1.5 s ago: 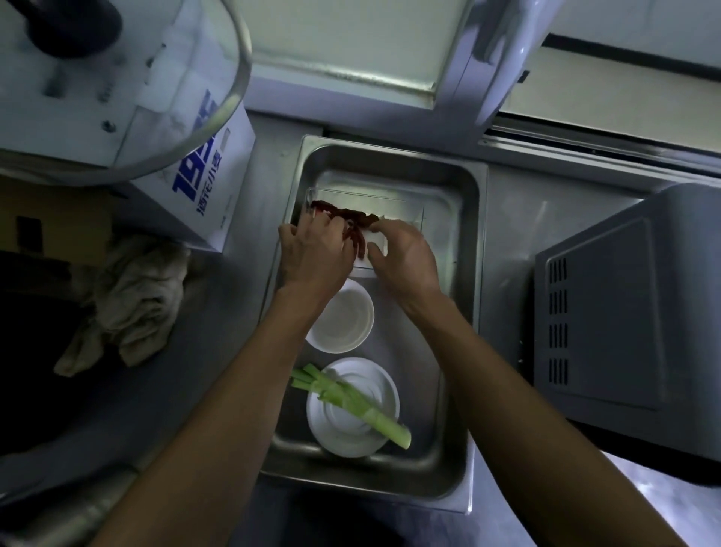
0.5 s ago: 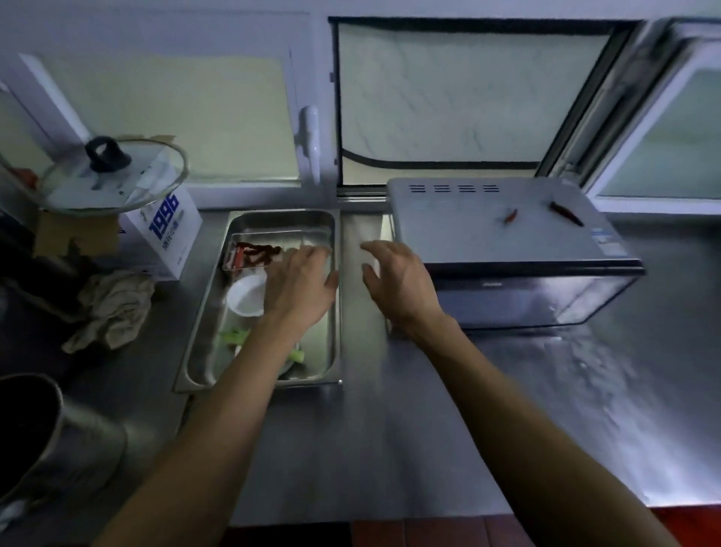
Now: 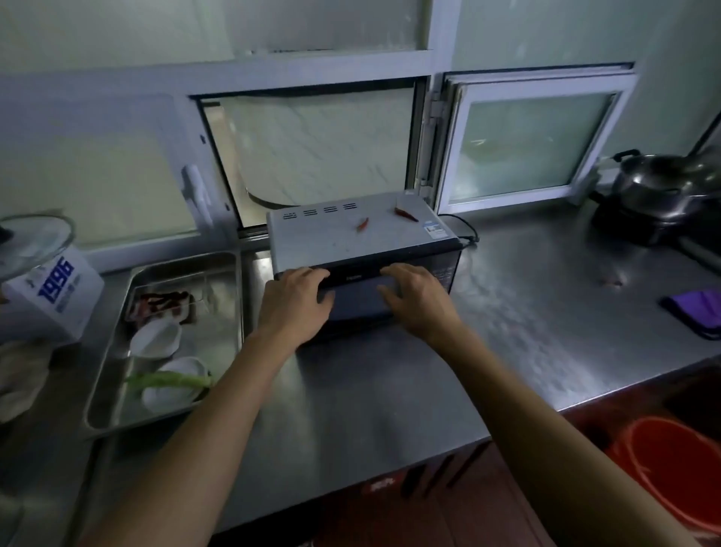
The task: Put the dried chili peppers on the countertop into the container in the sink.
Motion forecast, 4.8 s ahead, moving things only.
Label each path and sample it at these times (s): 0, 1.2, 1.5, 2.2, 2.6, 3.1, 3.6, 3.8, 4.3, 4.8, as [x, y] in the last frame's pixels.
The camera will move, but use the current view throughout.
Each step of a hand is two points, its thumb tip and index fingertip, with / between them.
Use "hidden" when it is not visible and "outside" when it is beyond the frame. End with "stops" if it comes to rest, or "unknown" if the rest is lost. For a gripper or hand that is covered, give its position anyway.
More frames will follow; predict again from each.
small dried red chili pepper: [363, 224] [363, 224] [363, 224] [369, 223] [367, 223] [314, 255] [188, 386] [125, 439] [78, 486] [99, 387]
long-stemmed dark dried chili pepper: [406, 214] [406, 214] [406, 214] [396, 210] [390, 217] [334, 243] [224, 357] [167, 412] [126, 452] [139, 359]
left hand: [333, 290]/[327, 271] [368, 221]/[364, 219] [369, 214]/[363, 212] [364, 214]/[363, 221] [363, 219]/[364, 224] [308, 247]/[308, 259] [178, 390]/[176, 398] [104, 451]/[108, 457] [50, 496]/[56, 501] [78, 387]/[81, 394]
right hand: [382, 287]/[384, 270] [413, 226]/[411, 217] [413, 219]/[405, 207] [404, 211]/[396, 210] [400, 220]/[392, 216] [348, 244]/[336, 244] [246, 356]/[226, 359] [191, 413]/[173, 418] [148, 450]/[126, 457] [155, 361]/[140, 362]

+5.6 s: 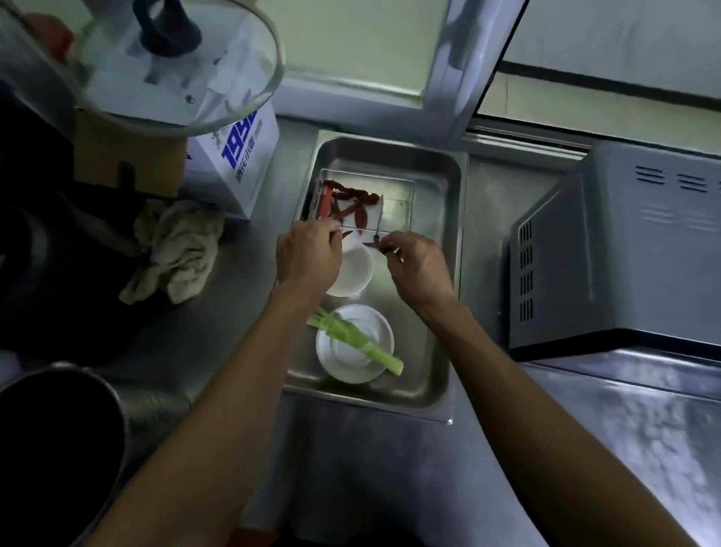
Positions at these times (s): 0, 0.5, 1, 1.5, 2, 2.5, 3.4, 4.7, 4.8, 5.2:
small dried red chili pepper: [346, 233] [349, 199] [352, 199] hidden hidden hidden hidden hidden hidden hidden
long-stemmed dark dried chili pepper: [380, 241] [369, 202] [366, 202] hidden hidden hidden hidden hidden hidden hidden
left hand: [334, 231]/[336, 236] [342, 183]/[341, 186] [347, 190]/[343, 195] [379, 205]/[378, 196] [513, 270]/[518, 223] outside outside outside outside outside
right hand: [397, 254]/[381, 243] [379, 212]/[367, 211] [369, 208]/[367, 210] [416, 224]/[415, 210] [557, 293]/[564, 255] outside outside outside outside outside

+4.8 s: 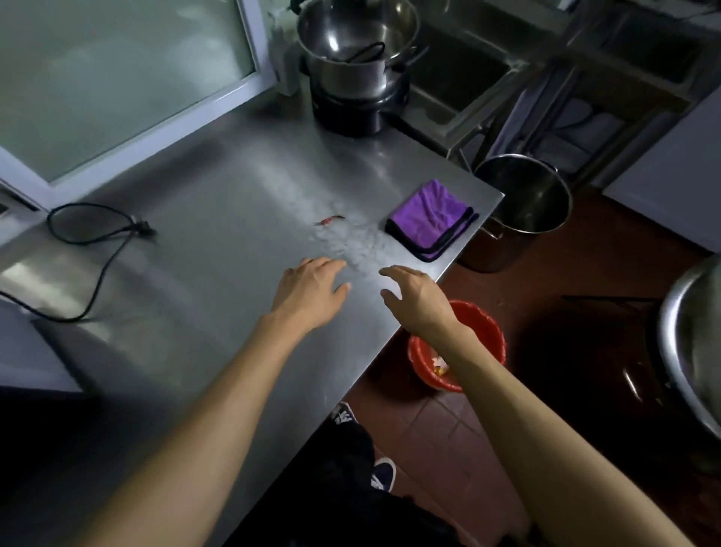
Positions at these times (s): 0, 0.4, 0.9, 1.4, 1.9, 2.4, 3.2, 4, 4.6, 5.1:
curved dried red chili pepper: [331, 220] [331, 220] [325, 221] [322, 232] [276, 264] [167, 429] outside outside outside outside
left hand: [346, 281]/[341, 260] [316, 246]/[307, 232] [317, 238]/[307, 231] [314, 240]/[301, 237] [267, 280]/[247, 276] [161, 500]/[118, 506] outside outside unknown
right hand: [385, 291]/[384, 271] [353, 248]/[347, 234] [338, 221]/[325, 216] [331, 222]/[325, 227] [281, 259]/[275, 262] [168, 434]/[159, 442] outside outside outside outside

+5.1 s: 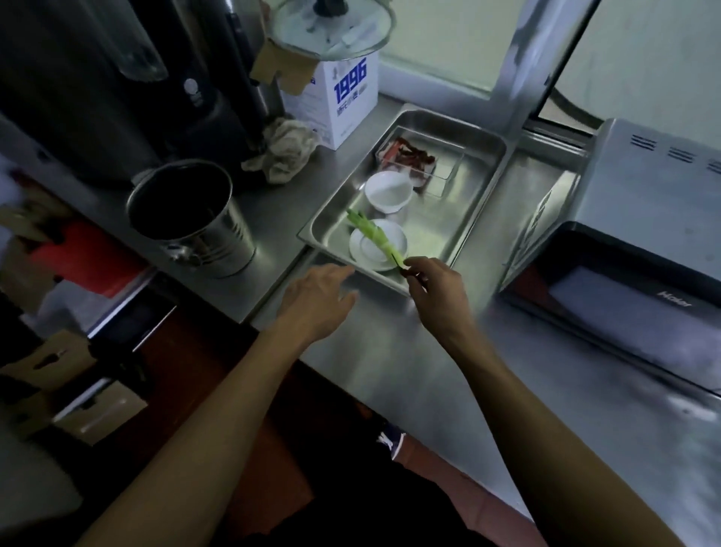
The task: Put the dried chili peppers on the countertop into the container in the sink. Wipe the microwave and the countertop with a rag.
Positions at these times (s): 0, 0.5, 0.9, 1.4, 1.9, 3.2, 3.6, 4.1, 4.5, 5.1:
curved dried red chili pepper: [408, 272] [428, 212] [419, 163] [412, 150] hidden hidden hidden hidden hidden hidden
left hand: [356, 289]/[349, 266] [383, 219]/[385, 204] [390, 172]/[390, 162] [391, 162]/[391, 155] [395, 172]/[397, 164] [533, 386]/[552, 361] outside outside outside outside
right hand: [412, 279]/[405, 265] [432, 219]/[427, 208] [424, 169]/[418, 161] [416, 152]/[409, 148] [422, 161]/[421, 160] [570, 434]/[583, 420] outside outside outside outside

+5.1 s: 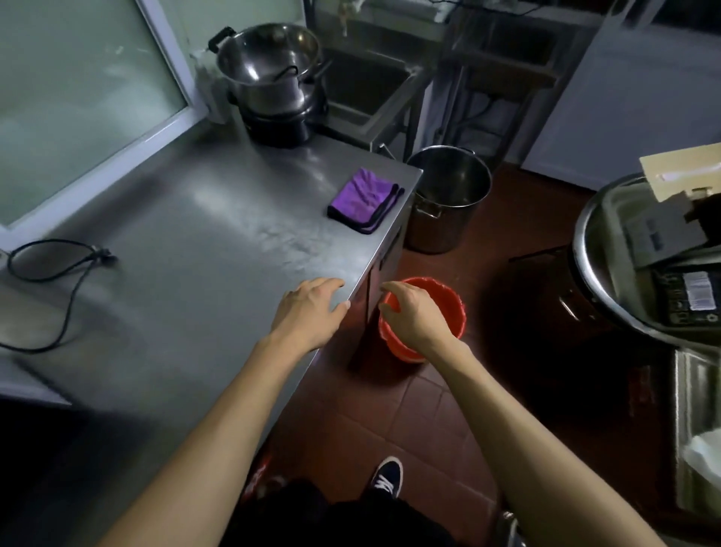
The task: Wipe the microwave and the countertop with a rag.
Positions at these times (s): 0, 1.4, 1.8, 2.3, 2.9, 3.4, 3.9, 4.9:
purple rag with black trim: [365, 200] [365, 193] [366, 196] [367, 204] [277, 242] [162, 364] outside outside
left hand: [346, 299]/[341, 279] [348, 205]/[341, 201] [338, 206]/[331, 204] [328, 217]/[318, 217] [267, 264]/[249, 264] [144, 427]/[112, 425] outside outside
right hand: [386, 307]/[383, 286] [349, 214]/[349, 188] [355, 213]/[353, 198] [362, 218]/[359, 210] [280, 240]/[266, 231] [153, 355]/[136, 342] outside outside

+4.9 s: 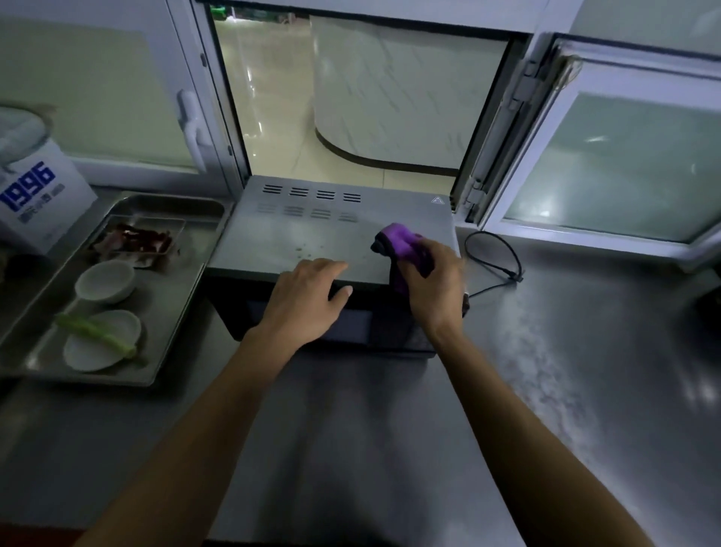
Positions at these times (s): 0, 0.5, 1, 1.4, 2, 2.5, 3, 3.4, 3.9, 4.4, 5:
purple rag with black trim: [403, 255] [386, 267] [331, 252] [270, 233] [336, 247] [424, 263] [400, 241] [317, 225] [262, 226] [355, 254] [434, 261]
left hand: [347, 286]/[343, 264] [288, 267]/[291, 249] [240, 265]/[241, 254] [221, 270]/[208, 239] [270, 266]/[271, 248] [351, 269]/[352, 262] [312, 271]/[313, 261] [239, 254]/[241, 246] [204, 251]/[205, 252] [296, 265]/[293, 260] [362, 276]/[360, 269]
right hand: [402, 258]/[414, 238] [363, 263]/[372, 246] [303, 250]/[316, 229] [239, 235]/[252, 214] [312, 247]/[324, 225] [404, 256]/[414, 237] [372, 233]/[384, 215] [289, 218]/[304, 199] [230, 231]/[245, 207] [325, 255]/[339, 231] [413, 256]/[425, 233]

